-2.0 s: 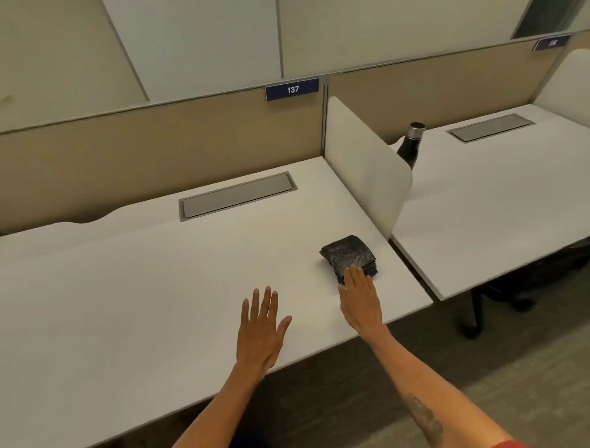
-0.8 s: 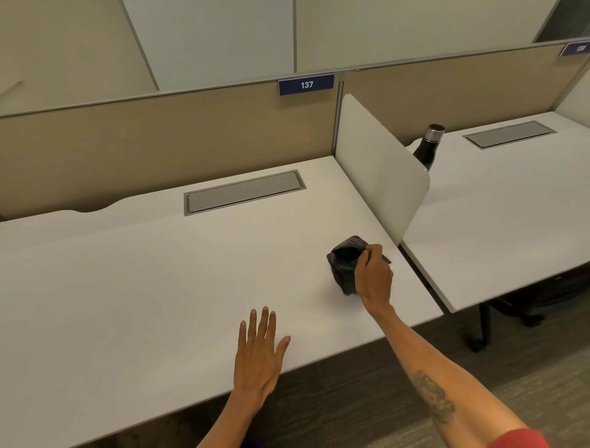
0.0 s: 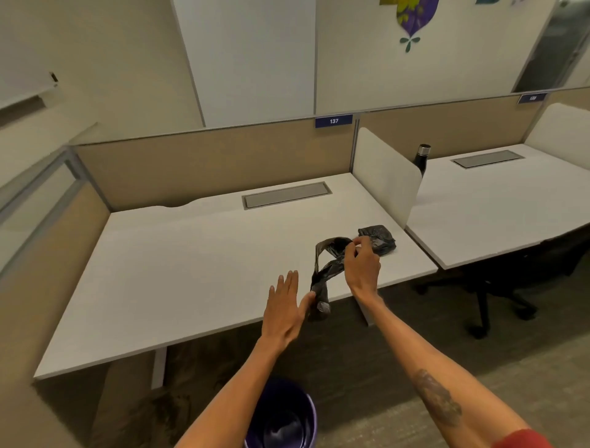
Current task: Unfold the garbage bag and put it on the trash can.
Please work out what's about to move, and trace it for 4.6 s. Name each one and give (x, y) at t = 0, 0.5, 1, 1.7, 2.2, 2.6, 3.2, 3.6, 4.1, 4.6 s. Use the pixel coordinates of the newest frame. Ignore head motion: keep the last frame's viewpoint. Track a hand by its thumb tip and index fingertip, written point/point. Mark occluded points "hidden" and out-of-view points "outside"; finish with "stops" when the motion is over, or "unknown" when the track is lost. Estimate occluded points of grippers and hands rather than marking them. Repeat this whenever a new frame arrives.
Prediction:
black garbage bag: (327, 269) (289, 297) (298, 304) (310, 326) (298, 336) (283, 366) (280, 377) (277, 367) (277, 362) (272, 387)
left hand: (311, 291)/(293, 270) (255, 303)/(269, 309) (256, 275)/(260, 270) (322, 364)/(291, 302) (295, 340)/(296, 330) (279, 323)/(276, 332) (275, 353)/(266, 349) (225, 346)/(225, 339) (262, 351)/(274, 372) (257, 371)/(263, 366)
right hand: (353, 244)/(351, 246) (328, 263)/(320, 266) (334, 295)/(328, 294) unknown

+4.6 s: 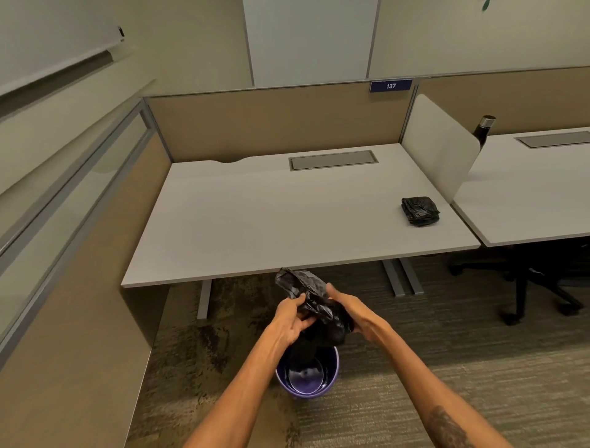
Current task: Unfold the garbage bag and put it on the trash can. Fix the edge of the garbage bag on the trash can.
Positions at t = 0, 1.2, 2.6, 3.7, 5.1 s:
black garbage bag: (317, 309) (332, 316) (318, 351) (312, 359) (309, 367)
left hand: (305, 297)/(309, 296) (291, 332)/(291, 308) (277, 354)/(273, 321) (284, 371)/(272, 341) (279, 373)/(271, 359)
right hand: (324, 288)/(321, 308) (363, 310)/(357, 300) (350, 334)/(350, 312) (336, 352)/(343, 329) (338, 360)/(340, 350)

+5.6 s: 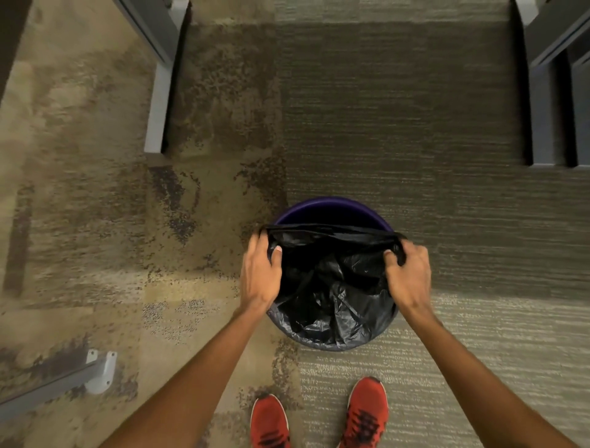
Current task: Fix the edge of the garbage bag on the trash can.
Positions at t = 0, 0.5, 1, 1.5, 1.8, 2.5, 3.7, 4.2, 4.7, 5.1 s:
left hand: (278, 247)/(267, 227) (281, 228)/(273, 222) (294, 219)/(286, 209) (265, 230)/(268, 224) (273, 220)/(276, 214) (293, 205)/(294, 207) (257, 258)/(267, 269) (257, 275)/(265, 273) (258, 277)/(251, 271) (264, 278)/(253, 268)
right hand: (390, 253)/(394, 238) (388, 225)/(388, 227) (396, 226)/(389, 220) (383, 225)/(378, 223) (382, 224)/(377, 218) (373, 215)/(371, 215) (403, 285)/(395, 284) (389, 290)/(377, 284) (410, 286)/(409, 278) (405, 282)/(409, 277)

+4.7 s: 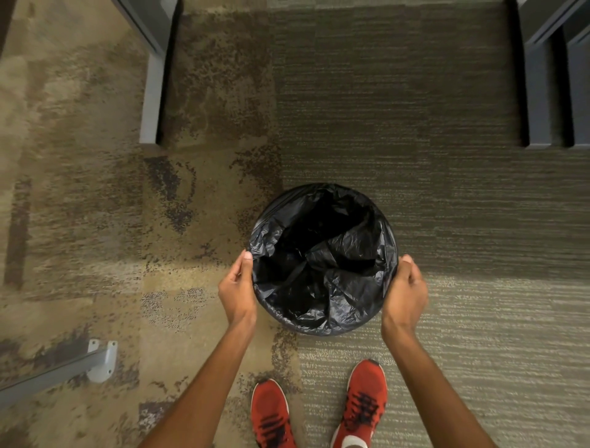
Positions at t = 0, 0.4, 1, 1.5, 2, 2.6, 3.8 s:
black garbage bag: (323, 259) (322, 260) (322, 259) (321, 260) (266, 240) (132, 213) (122, 237)
purple trash can: (323, 259) (323, 259) (322, 260) (321, 260) (264, 240) (128, 213) (118, 238)
left hand: (252, 257)/(246, 252) (258, 257)/(247, 250) (266, 276)/(249, 257) (263, 296)/(245, 273) (201, 285)/(185, 267) (83, 261)/(84, 246) (79, 285)/(76, 271)
right hand: (404, 260)/(403, 255) (399, 258)/(404, 254) (392, 263)/(401, 260) (364, 313)/(380, 288) (310, 285)/(325, 259) (181, 243)/(190, 221) (170, 266)/(179, 246)

